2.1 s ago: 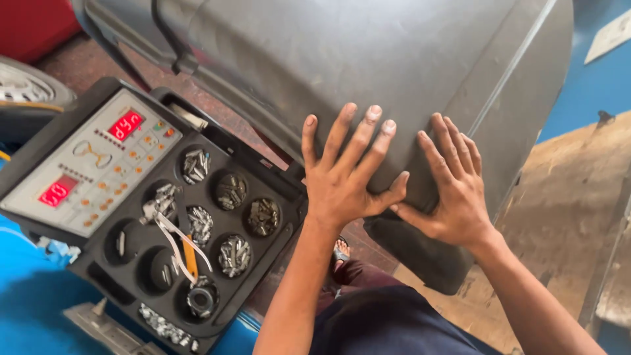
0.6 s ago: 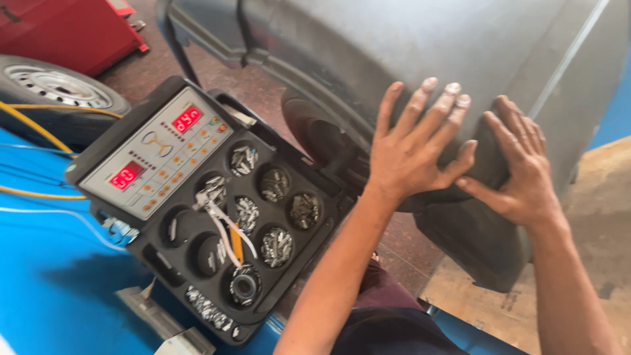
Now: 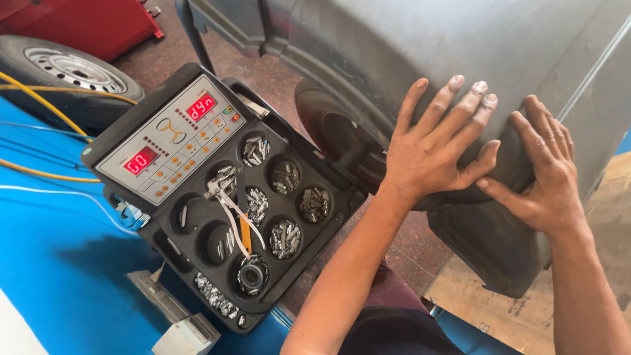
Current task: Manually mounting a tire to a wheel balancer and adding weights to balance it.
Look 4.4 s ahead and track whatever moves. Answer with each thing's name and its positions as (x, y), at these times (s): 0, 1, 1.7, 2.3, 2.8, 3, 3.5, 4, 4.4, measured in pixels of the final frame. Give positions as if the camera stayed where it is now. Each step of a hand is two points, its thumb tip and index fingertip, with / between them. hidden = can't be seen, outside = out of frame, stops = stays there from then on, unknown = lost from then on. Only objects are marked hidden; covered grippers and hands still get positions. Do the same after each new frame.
dark grey plastic wheel guard hood: (463, 59) (450, 40) (443, 14) (451, 16) (446, 20) (447, 20) (446, 18) (439, 24) (439, 33)
left hand: (492, 137)/(489, 96) (487, 134)/(490, 94) (477, 125)/(478, 89) (471, 124)/(473, 90) (468, 125)/(469, 91) (467, 125)/(469, 92) (468, 127)/(469, 94) (463, 129)/(465, 98) (459, 130)/(465, 99)
right hand: (478, 181)/(515, 115) (477, 174)/(510, 113) (476, 165)/(501, 102) (480, 156)/(498, 104) (503, 139)/(494, 110) (503, 138)/(493, 112) (507, 140)/(498, 114) (507, 142)/(500, 116) (509, 147)/(502, 120)

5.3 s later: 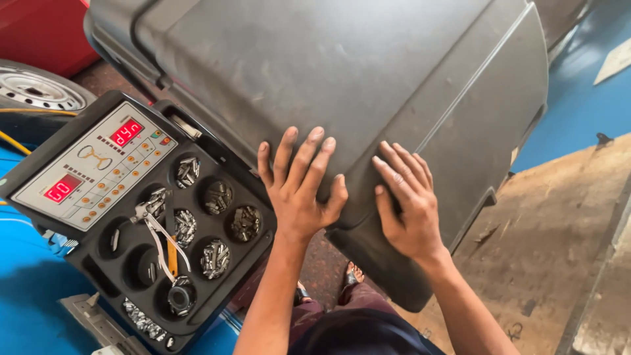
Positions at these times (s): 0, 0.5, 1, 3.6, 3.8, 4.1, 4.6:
dark grey plastic wheel guard hood: (345, 89) (393, 117) (401, 117) hidden hidden hidden hidden
left hand: (340, 173)/(332, 141) (379, 213)/(357, 178) (393, 262)/(325, 237) (379, 131)/(349, 164) (388, 138)/(350, 172) (388, 141)/(350, 173) (368, 127)/(334, 161)
right hand: (383, 186)/(379, 158) (402, 211)/(396, 176) (406, 219)/(400, 186) (274, 1)/outside (322, 71)/(298, 45) (340, 104)/(324, 87) (328, 97)/(315, 80)

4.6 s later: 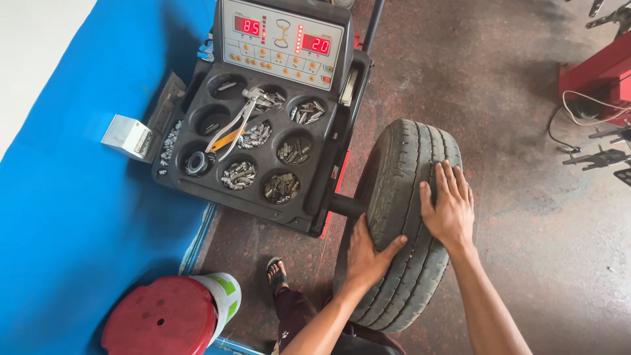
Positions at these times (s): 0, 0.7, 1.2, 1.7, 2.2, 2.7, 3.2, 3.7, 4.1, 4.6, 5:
tire on silver steel rim: (402, 225) (400, 215) (378, 190) stops
silver wheel weight hammer pliers: (241, 118) (241, 118) (232, 93) (247, 130) (278, 178) (273, 181) (268, 182) (272, 196) (265, 187) (269, 192) (263, 185)
ring-shaped metal centering cone: (196, 163) (196, 163) (196, 163) (196, 163) (196, 163) (195, 157) (194, 117) (195, 111) stops
left hand: (404, 241)/(359, 214) (284, 165)/(272, 153) (240, 120)/(232, 112) (267, 162)/(264, 155) (239, 172)/(237, 169) (212, 162)/(202, 157) (203, 135)/(203, 126) (201, 156)/(201, 154) (204, 167)/(205, 156) (209, 167)/(205, 160) (198, 163)/(202, 154)
right hand: (425, 185)/(441, 164) (422, 193)/(441, 170) (291, 206)/(299, 180) (259, 208)/(274, 188) (283, 231)/(291, 218) (279, 234)/(287, 223) (279, 233)/(285, 224) (277, 247)/(285, 235) (274, 238)/(281, 226) (273, 244)/(281, 231) (272, 238)/(280, 226)

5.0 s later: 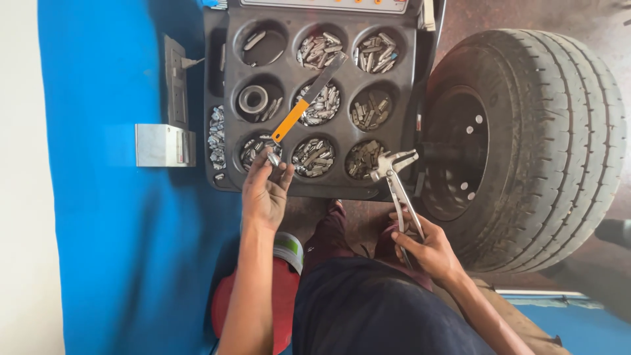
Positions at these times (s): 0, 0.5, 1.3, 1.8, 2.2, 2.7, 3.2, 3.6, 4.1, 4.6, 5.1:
tire on silver steel rim: (515, 152) (515, 152) (515, 152) (515, 152) (515, 152) (515, 152) (515, 152) (515, 152) (506, 175) (501, 162) (499, 164)
silver wheel weight hammer pliers: (397, 191) (383, 194) (367, 179) (360, 169) (357, 170) (360, 169) (364, 168) (368, 170) (524, 84) (510, 91) (512, 83)
small clip-on wheel weight: (273, 158) (252, 157) (331, 175) (351, 171) (356, 169) (363, 170) (367, 170) (372, 168) (375, 166) (407, 172) (421, 175)
left hand: (269, 163)/(268, 150) (251, 162)/(247, 157) (328, 181)/(329, 172) (346, 177)/(349, 170) (350, 175)/(354, 171) (356, 175)/(358, 170) (361, 177)/(363, 173) (369, 175)/(368, 170) (370, 168)/(370, 165) (402, 171)/(400, 164) (420, 177)/(422, 172)
right hand: (394, 236)/(391, 216) (383, 239)/(379, 219) (364, 230)/(375, 212) (365, 217)/(366, 199) (368, 208)/(368, 196) (360, 208)/(358, 197) (364, 208)/(362, 193) (375, 203)/(372, 198) (540, 114)/(551, 96) (531, 123)/(546, 100) (532, 115)/(545, 97)

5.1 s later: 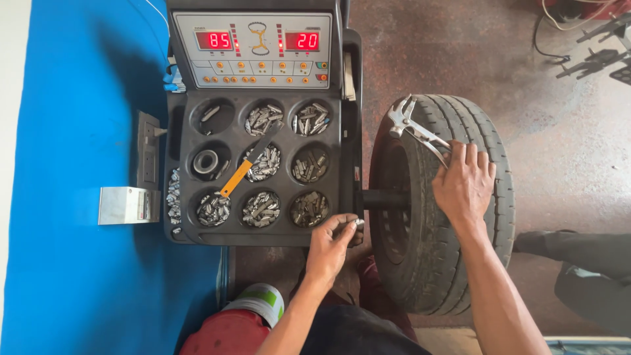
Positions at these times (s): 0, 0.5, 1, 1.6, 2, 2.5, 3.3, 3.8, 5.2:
tire on silver steel rim: (442, 205) (440, 207) (426, 222) (426, 222) (426, 222) (426, 222) (426, 222) (426, 222) (444, 227)
silver wheel weight hammer pliers: (424, 136) (418, 134) (557, 254) (526, 306) (502, 297) (487, 286) (475, 271) (464, 270) (527, 278)
small clip-on wheel weight: (358, 223) (369, 239) (436, 230) (459, 239) (471, 245) (485, 250) (484, 248) (488, 247) (515, 246)
left hand: (356, 225)/(360, 220) (366, 241)/(370, 237) (431, 235)/(429, 230) (500, 239)/(496, 240) (477, 249)/(467, 248) (479, 245)/(470, 246) (477, 245)/(469, 242) (481, 241)/(473, 236) (495, 223)/(497, 209)
right hand: (446, 161)/(454, 145) (444, 159)/(451, 143) (542, 277)/(545, 279) (512, 329)/(517, 328) (497, 323)/(498, 312) (495, 317)/(484, 296) (489, 307)/(476, 286) (481, 311)/(464, 288) (513, 318)/(518, 292)

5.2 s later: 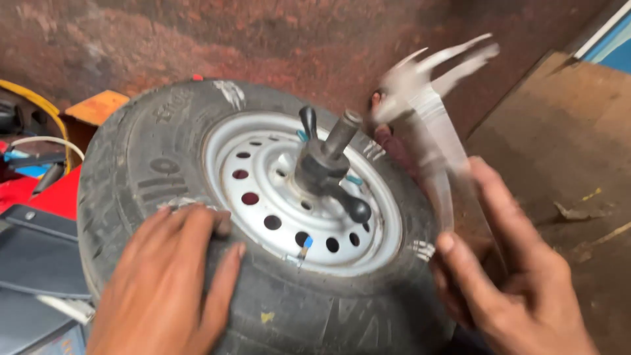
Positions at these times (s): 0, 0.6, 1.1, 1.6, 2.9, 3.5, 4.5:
tire on silver steel rim: (271, 217) (260, 226) (260, 225) (271, 227) outside outside outside
silver wheel weight hammer pliers: (439, 143) (419, 143) (352, 267) (332, 274) outside outside outside
left hand: (237, 251)/(219, 216) (219, 288)/(223, 259) (228, 280)/(229, 252) (231, 282)/(232, 258) outside outside outside
right hand: (416, 321)/(394, 270) (401, 325)/(373, 266) (404, 319)/(366, 265) (405, 321)/(395, 259) outside outside outside

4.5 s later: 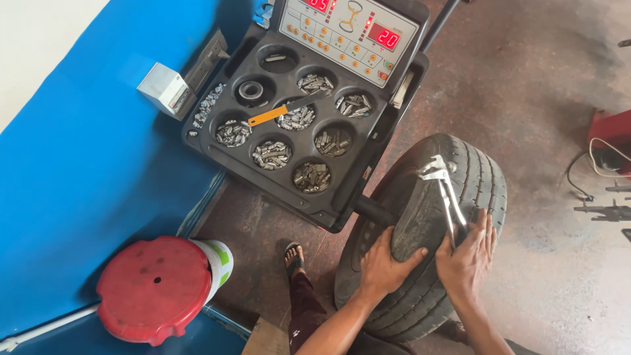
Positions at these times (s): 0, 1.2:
tire on silver steel rim: (422, 237) (428, 219)
left hand: (425, 253)/(388, 226) (360, 229)/(357, 215)

